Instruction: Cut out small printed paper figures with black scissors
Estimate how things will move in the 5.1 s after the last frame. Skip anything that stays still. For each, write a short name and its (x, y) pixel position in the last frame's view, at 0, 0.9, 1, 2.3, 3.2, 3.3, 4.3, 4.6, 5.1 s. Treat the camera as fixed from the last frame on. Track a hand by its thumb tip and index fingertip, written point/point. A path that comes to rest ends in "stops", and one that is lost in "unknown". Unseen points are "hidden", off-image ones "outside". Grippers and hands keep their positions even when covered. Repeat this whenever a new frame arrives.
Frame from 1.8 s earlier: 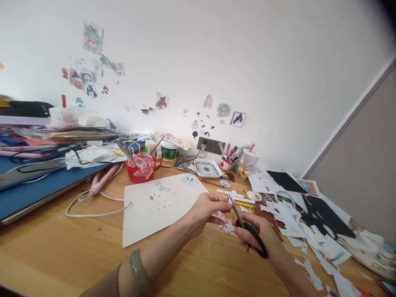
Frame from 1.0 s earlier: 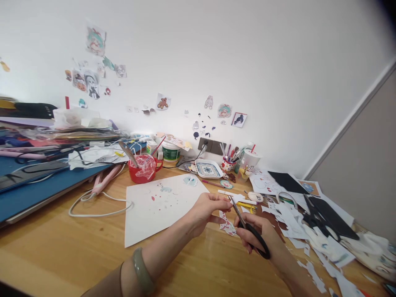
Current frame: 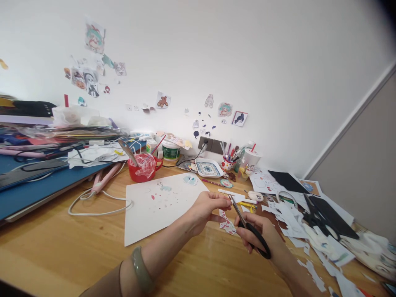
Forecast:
black-handled scissors: (247, 225) (245, 225) (244, 225) (243, 224) (252, 217) (251, 218) (256, 216) stops
small printed paper figure: (231, 200) (232, 201) (231, 200) (231, 199) (235, 218) (236, 217) (240, 217) stops
left hand: (233, 203)/(231, 205) (232, 204)/(231, 205) (232, 204)/(231, 204) (231, 200)/(230, 203) (235, 219)/(233, 221) (235, 219)/(234, 222) (241, 216)/(240, 216) (239, 214)/(238, 217) (238, 213)/(237, 214)
right hand: (234, 228)/(238, 228) (231, 227)/(235, 226) (231, 226)/(234, 226) (231, 227)/(234, 226) (236, 217)/(241, 207) (235, 218)/(240, 208) (240, 213)/(246, 207) stops

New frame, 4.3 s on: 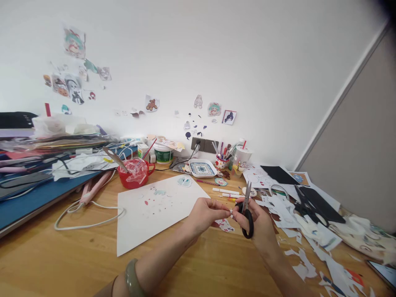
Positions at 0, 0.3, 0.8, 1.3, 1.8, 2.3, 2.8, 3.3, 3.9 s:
black-handled scissors: (246, 211) (246, 212) (247, 212) (246, 212) (246, 212) (239, 221) stops
small printed paper figure: (231, 214) (231, 213) (230, 212) (231, 214) (231, 215) (226, 200) stops
left hand: (232, 213)/(231, 213) (231, 211)/(230, 214) (230, 210)/(228, 212) (230, 215)/(230, 216) (231, 214)/(232, 217) (225, 199)/(224, 201) (227, 201)/(226, 203) (227, 202)/(227, 207) (227, 202)/(226, 207)
right hand: (231, 210)/(237, 203) (232, 210)/(238, 203) (231, 210)/(237, 201) (231, 212)/(236, 203) (230, 212)/(236, 203) (223, 222)/(224, 216) (222, 224)/(223, 215) (221, 224)/(223, 215) (222, 223)/(226, 218)

